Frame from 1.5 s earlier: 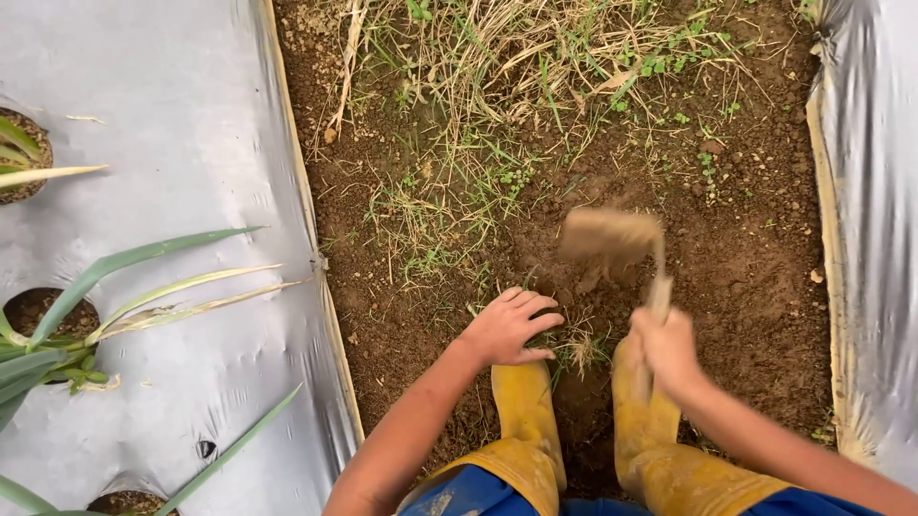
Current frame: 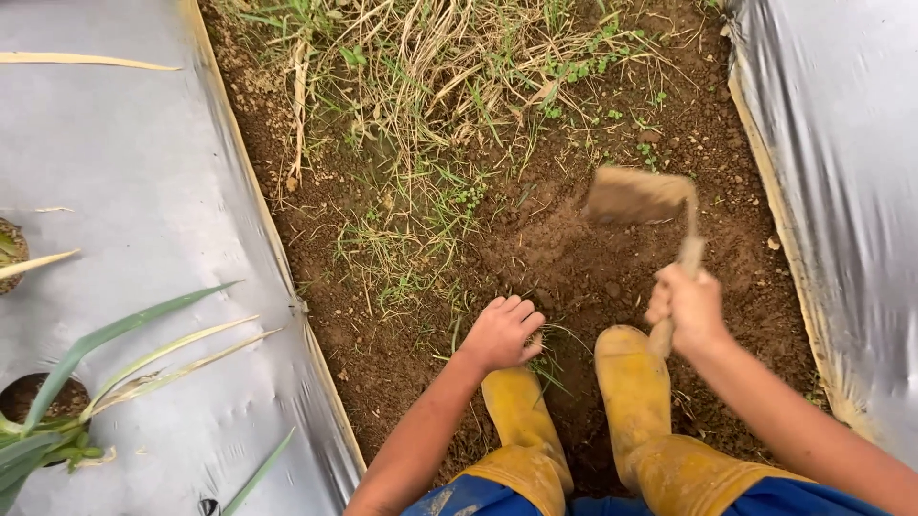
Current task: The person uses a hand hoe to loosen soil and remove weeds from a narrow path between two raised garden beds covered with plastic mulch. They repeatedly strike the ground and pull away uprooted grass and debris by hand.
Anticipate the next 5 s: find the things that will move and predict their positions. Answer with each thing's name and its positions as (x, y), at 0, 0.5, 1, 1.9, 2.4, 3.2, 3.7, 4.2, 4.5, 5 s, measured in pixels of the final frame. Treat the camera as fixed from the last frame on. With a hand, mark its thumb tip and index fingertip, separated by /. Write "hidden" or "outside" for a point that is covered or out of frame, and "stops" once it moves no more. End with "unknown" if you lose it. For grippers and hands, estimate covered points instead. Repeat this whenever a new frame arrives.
hand hoe with wooden handle: (663, 205) (619, 256) (624, 274) (634, 278) (539, 206) outside (397, 71) (433, 125) (448, 117) (475, 57)
clump of uprooted grass: (542, 355) hidden hidden (527, 342) stops
left hand: (542, 336)/(535, 326) (589, 333)/(618, 318) (571, 346)/(564, 339) (537, 313)/(530, 294) (523, 309)/(524, 305) (434, 233)/(428, 218) (451, 240)/(441, 218) (457, 238)/(449, 210) (457, 238)/(451, 213) (472, 256)/(463, 230)
right hand: (661, 274)/(664, 278) (647, 319)/(649, 329) (655, 342)/(649, 349) (653, 335)/(659, 346) (574, 259)/(586, 273) (466, 24)/(480, 29) (444, 89)/(446, 150) (475, 176)/(474, 175) (485, 174)/(476, 183) (508, 141)/(500, 147)

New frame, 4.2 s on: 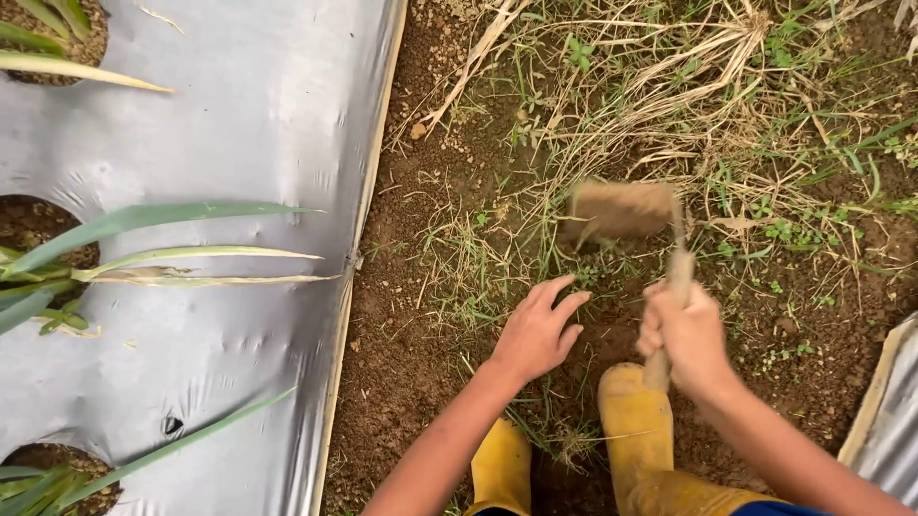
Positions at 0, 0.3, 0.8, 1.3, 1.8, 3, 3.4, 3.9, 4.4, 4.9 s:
hand hoe with wooden handle: (643, 218) (669, 226) (752, 200) (784, 211) (708, 207) (567, 290) (641, 257) (605, 295) (677, 248) (635, 298)
left hand: (579, 327)/(587, 295) (578, 326)/(586, 297) (575, 345)/(581, 315) (574, 353)/(584, 327) (558, 352)/(568, 329) (561, 331)/(567, 313) (551, 344)/(555, 324) (556, 340)/(560, 320) (562, 358)/(571, 337) (579, 373)/(588, 351)
right hand: (652, 299)/(651, 297) (664, 305)/(652, 310) (706, 288)/(704, 298) (716, 295)/(716, 298) (678, 285)/(680, 299) (590, 357)/(589, 364) (639, 327)/(639, 339) (614, 373)/(609, 381) (666, 315)/(666, 324) (643, 369)/(640, 375)

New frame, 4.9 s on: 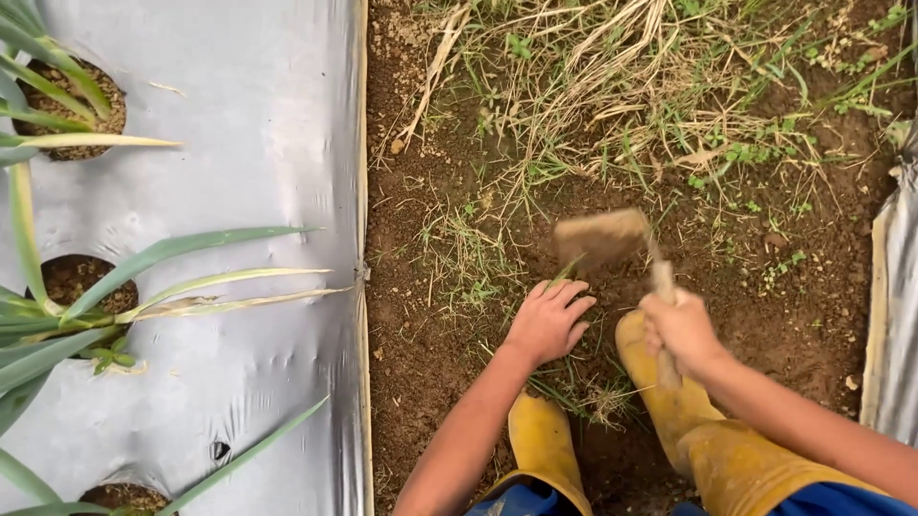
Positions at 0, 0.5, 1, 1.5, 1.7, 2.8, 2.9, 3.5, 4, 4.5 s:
hand hoe with wooden handle: (621, 241) (622, 259) (593, 263) (562, 259) (566, 256) (526, 195) (524, 144) (504, 161) (497, 239) (449, 273)
left hand: (589, 324)/(592, 302) (596, 338)/(600, 311) (575, 354)/(577, 339) (572, 356)/(567, 334) (568, 353)/(563, 328) (550, 343)/(531, 308) (547, 345)/(532, 305) (530, 331)/(517, 297) (500, 301)/(486, 279) (488, 307)/(480, 289)
right hand: (645, 303)/(646, 311) (647, 322)/(652, 334) (627, 320)/(629, 327) (592, 321)/(596, 329) (598, 314)/(602, 320) (559, 246)/(562, 250) (558, 201)/(558, 206) (543, 219)/(544, 224) (543, 295)/(542, 302) (501, 322)/(513, 339)

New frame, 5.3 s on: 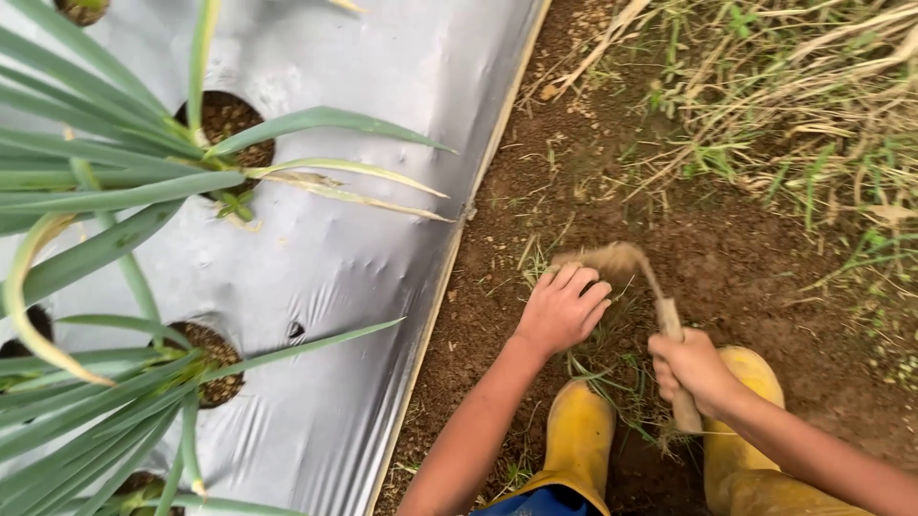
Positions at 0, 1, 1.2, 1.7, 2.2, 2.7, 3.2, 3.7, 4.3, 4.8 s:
hand hoe with wooden handle: (617, 267) (630, 285) (711, 216) (646, 292) (861, 297) (795, 350) outside (710, 321) (686, 328) (705, 343)
left hand: (611, 302)/(603, 290) (666, 381)/(674, 342) (663, 391)/(657, 353) (679, 403)/(675, 366) (677, 391)/(668, 366) (685, 395)/(659, 367) (666, 397)/(665, 367) (659, 377)/(667, 346) (638, 400)/(634, 379) (667, 436)/(691, 392)
right hand: (649, 341)/(653, 352) (669, 347)/(679, 362) (724, 295)/(727, 308) (683, 359)/(689, 369) (822, 383)/(832, 395) (770, 421)/(776, 425) (863, 300)/(876, 301) (726, 412)/(734, 413) (692, 420)/(697, 416) (712, 438)/(738, 445)

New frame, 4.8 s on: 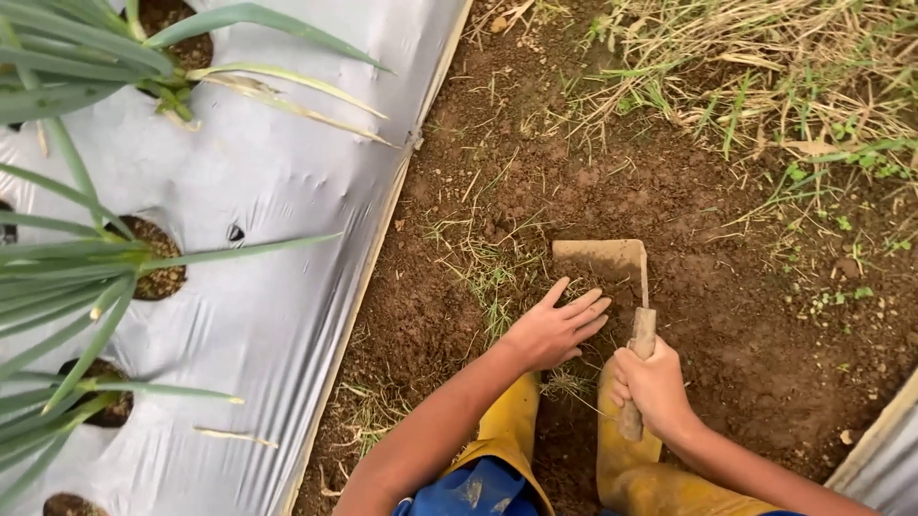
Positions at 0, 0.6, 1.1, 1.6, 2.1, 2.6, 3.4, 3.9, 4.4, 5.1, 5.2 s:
hand hoe with wooden handle: (617, 265) (584, 285) (694, 222) (678, 251) (714, 262) (706, 260) (659, 307) (718, 289) (706, 230) (643, 171) (671, 128)
clump of uprooted grass: (565, 383) (565, 383) (565, 383) (565, 383) (565, 383) (548, 355) hidden hidden hidden hidden hidden
left hand: (583, 359)/(610, 319) (587, 333)/(593, 313) (553, 349)/(549, 331) (589, 369)/(611, 356) (560, 355)/(569, 344) (509, 308)/(508, 298) (515, 294)/(531, 277) (592, 347)/(628, 344) (531, 335)/(520, 328) (504, 274)/(502, 254) (505, 289)/(503, 273)
right hand: (616, 355)/(636, 358) (591, 368)/(594, 379) (665, 307)/(672, 313) (662, 332)/(659, 336) (683, 339)/(689, 349) (678, 342)/(688, 350) (651, 383)/(655, 392) (683, 366)/(691, 376) (673, 309)/(683, 320) (643, 251)/(643, 250) (643, 217)/(650, 203)

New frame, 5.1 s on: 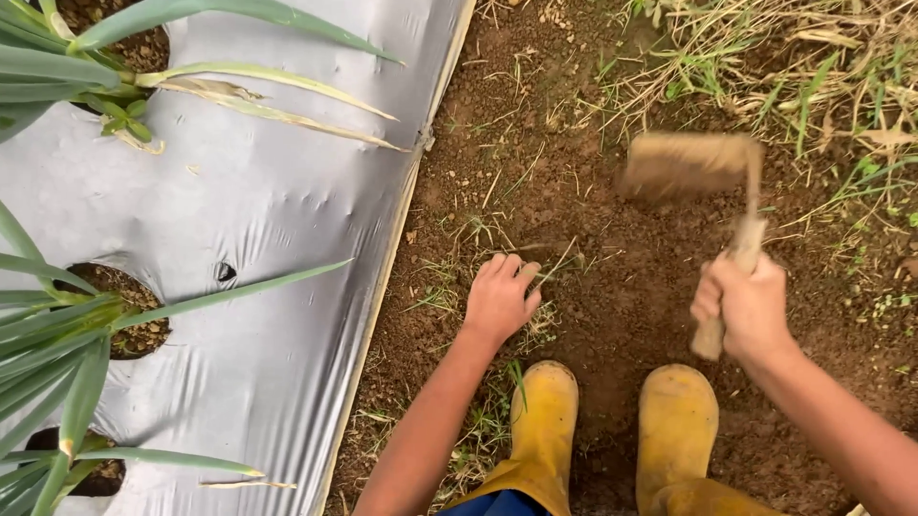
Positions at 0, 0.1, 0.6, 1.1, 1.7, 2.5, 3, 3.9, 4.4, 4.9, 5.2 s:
hand hoe with wooden handle: (710, 175) (752, 127) (685, 180) (604, 256) (557, 264) (552, 269) (642, 199) (736, 225) (665, 288) (671, 301) (768, 295)
left hand: (538, 288)/(534, 265) (539, 304)/(533, 284) (542, 343)/(524, 333) (533, 310)/(531, 279) (527, 320)/(522, 297) (538, 324)/(541, 285) (524, 329)/(522, 310) (569, 346)/(572, 324) (609, 348)/(655, 319) (618, 354)/(654, 327) (611, 359)/(634, 336)
right hand: (709, 267)/(711, 268) (713, 231)/(722, 214) (670, 281)/(670, 286) (613, 343)/(622, 341) (581, 355)/(582, 359) (576, 363)/(580, 363) (630, 292)/(634, 289) (695, 319)/(701, 325) (649, 371)/(651, 372) (665, 383)/(683, 387) (726, 371)/(732, 370)

